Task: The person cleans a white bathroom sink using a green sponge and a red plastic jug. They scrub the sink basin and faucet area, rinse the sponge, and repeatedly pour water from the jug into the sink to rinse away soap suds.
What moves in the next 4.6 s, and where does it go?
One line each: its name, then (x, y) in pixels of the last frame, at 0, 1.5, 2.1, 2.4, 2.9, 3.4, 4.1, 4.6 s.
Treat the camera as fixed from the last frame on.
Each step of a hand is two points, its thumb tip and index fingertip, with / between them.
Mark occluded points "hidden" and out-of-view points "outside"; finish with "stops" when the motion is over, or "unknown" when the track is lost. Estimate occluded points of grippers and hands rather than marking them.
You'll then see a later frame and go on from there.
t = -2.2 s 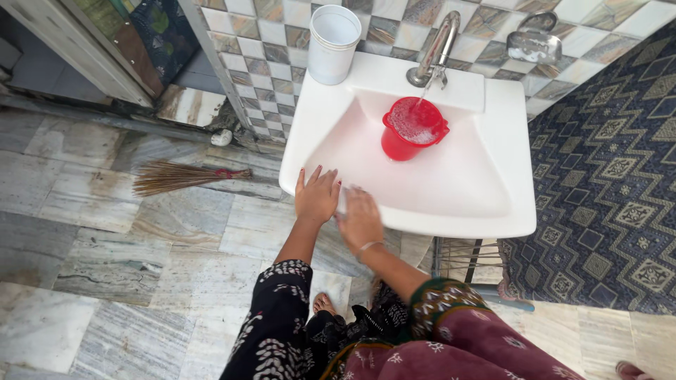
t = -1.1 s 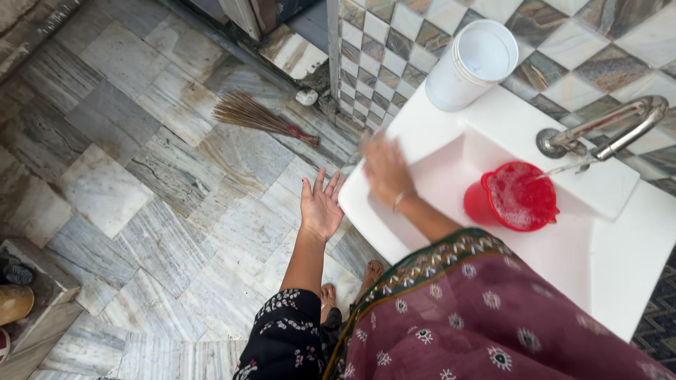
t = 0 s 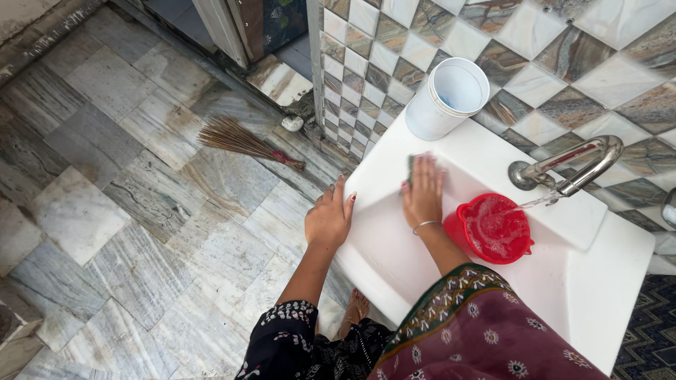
green scouring sponge: (414, 169) (417, 152) (460, 280) (374, 252) (379, 257) (471, 319) (468, 285) (451, 285)
left hand: (353, 196)/(339, 177) (344, 195)/(331, 174) (344, 205)/(338, 183) (366, 223)/(373, 203) (371, 254)/(373, 238) (369, 252)/(372, 236) (370, 253)/(374, 234) (374, 253)/(374, 231)
right hand: (397, 185)/(411, 157) (403, 159)/(423, 137) (436, 289)/(458, 268) (370, 276)/(374, 249) (374, 271)/(380, 252) (453, 321)/(455, 314) (444, 290)/(474, 275) (450, 304)/(453, 276)

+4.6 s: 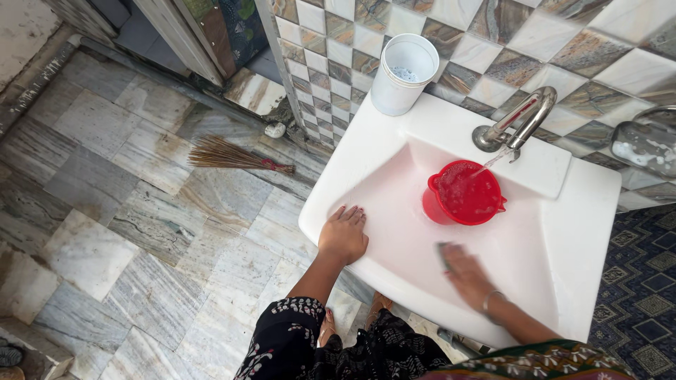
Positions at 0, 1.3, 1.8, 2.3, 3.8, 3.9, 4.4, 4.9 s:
green scouring sponge: (446, 253) (410, 194) (377, 203) (402, 250) (399, 262) (396, 257) (414, 242) (434, 227)
left hand: (364, 234)/(362, 214) (369, 234)/(368, 209) (371, 237)/(368, 211) (367, 230)/(365, 213) (386, 248)/(386, 234) (387, 244)/(390, 226) (412, 212)/(415, 191) (394, 231)/(407, 216)
right hand: (447, 271)/(446, 245) (404, 208)/(413, 185) (371, 228)/(381, 200) (410, 259)/(407, 234) (402, 264)/(402, 246) (393, 259)/(394, 240) (461, 233)/(471, 214) (398, 261)/(404, 236)

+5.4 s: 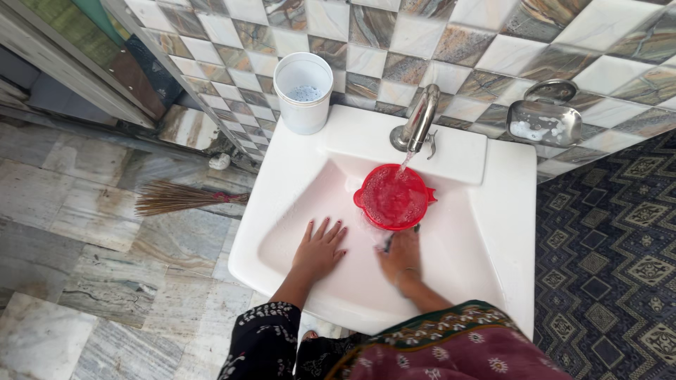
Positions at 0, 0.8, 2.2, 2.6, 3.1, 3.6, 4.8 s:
green scouring sponge: (390, 243) (397, 273) stops
left hand: (344, 248)/(344, 223) (375, 206)/(384, 191) (386, 177)/(397, 177) (396, 146)/(414, 146) (408, 133)/(413, 145) (382, 185)/(393, 177) (377, 191)/(385, 179)
right hand: (378, 248)/(400, 227) (425, 225)/(417, 224) (416, 150)/(408, 147) (443, 150)/(439, 145) (428, 82)/(408, 103) (401, 178)/(392, 172) (497, 200)/(529, 185)

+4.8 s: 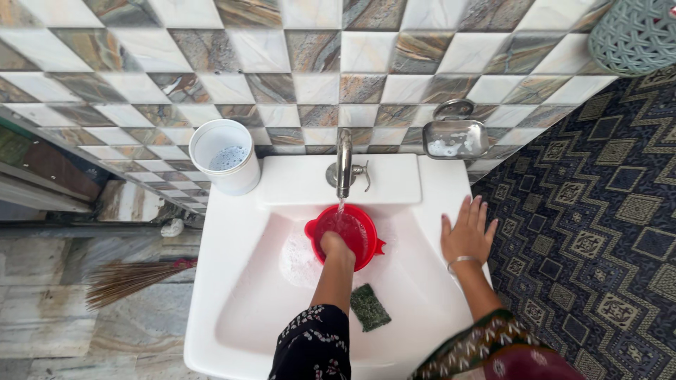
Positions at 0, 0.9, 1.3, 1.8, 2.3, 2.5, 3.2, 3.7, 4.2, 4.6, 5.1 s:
left hand: (332, 230)/(338, 215) (337, 216)/(346, 209) (325, 223)/(337, 216) (397, 174)/(410, 170) (407, 162)/(409, 156) (383, 182)/(386, 175) (326, 225)/(336, 214) (378, 168)/(394, 160) (434, 140)/(435, 134) (413, 154)/(412, 147) (363, 194)/(367, 187)
right hand: (441, 216)/(466, 196) (403, 227)/(428, 198) (339, 208)/(327, 208) (432, 177)/(428, 173) (454, 152)/(471, 122) (463, 164)/(462, 143) (341, 212)/(330, 212) (419, 165)/(417, 163) (482, 143)/(501, 112) (413, 150)/(407, 149) (478, 144)/(481, 136)

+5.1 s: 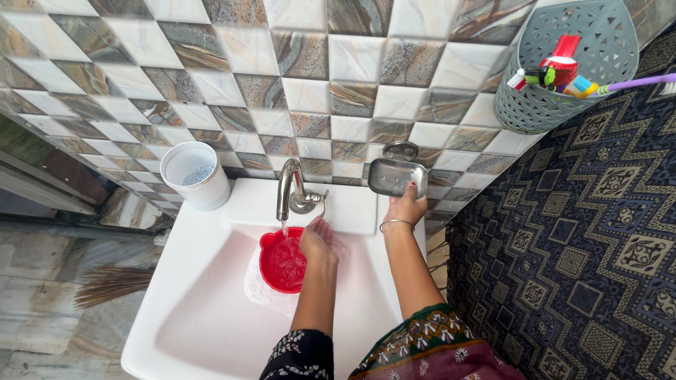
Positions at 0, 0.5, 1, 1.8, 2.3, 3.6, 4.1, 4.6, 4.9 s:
left hand: (312, 221)/(318, 215) (270, 244)/(278, 234) (302, 239)/(311, 233) (365, 163)/(385, 167) (382, 179)/(384, 177) (331, 214)/(342, 204) (313, 224)/(325, 211) (278, 250)/(286, 239) (277, 251)/(282, 237)
right hand: (413, 183)/(417, 176) (286, 236)/(275, 240) (335, 236)/(329, 236) (390, 199)/(387, 178) (406, 175)/(410, 173) (366, 203)/(358, 189) (366, 205)/(385, 186) (348, 220)/(354, 192) (330, 235)/(317, 231)

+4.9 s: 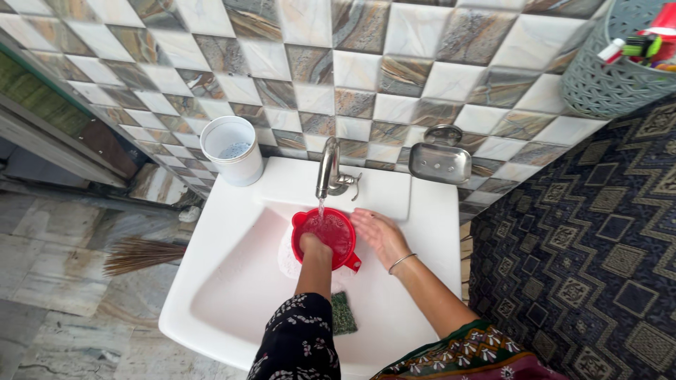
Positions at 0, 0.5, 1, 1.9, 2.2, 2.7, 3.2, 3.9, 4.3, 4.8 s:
white plastic tub: (232, 151) (232, 151) (232, 151) (232, 151) (232, 151) (232, 151) (230, 142) (283, 148) stops
left hand: (310, 227)/(315, 214) (317, 209)/(322, 199) (309, 224)/(315, 213) (369, 193)/(375, 188) (313, 228)/(319, 220) (316, 218)/(326, 214) (245, 163)/(217, 141) (286, 190)/(275, 170) (326, 212)/(336, 209) (236, 212)/(223, 197)
right hand: (369, 214)/(356, 210) (345, 203)/(336, 199) (359, 197)/(366, 176) (394, 228)/(391, 204) (396, 264)/(389, 242) (328, 212)/(318, 211) (321, 184)/(310, 177) (341, 217)/(333, 213) (328, 210)/(320, 207) (276, 191)/(274, 188)

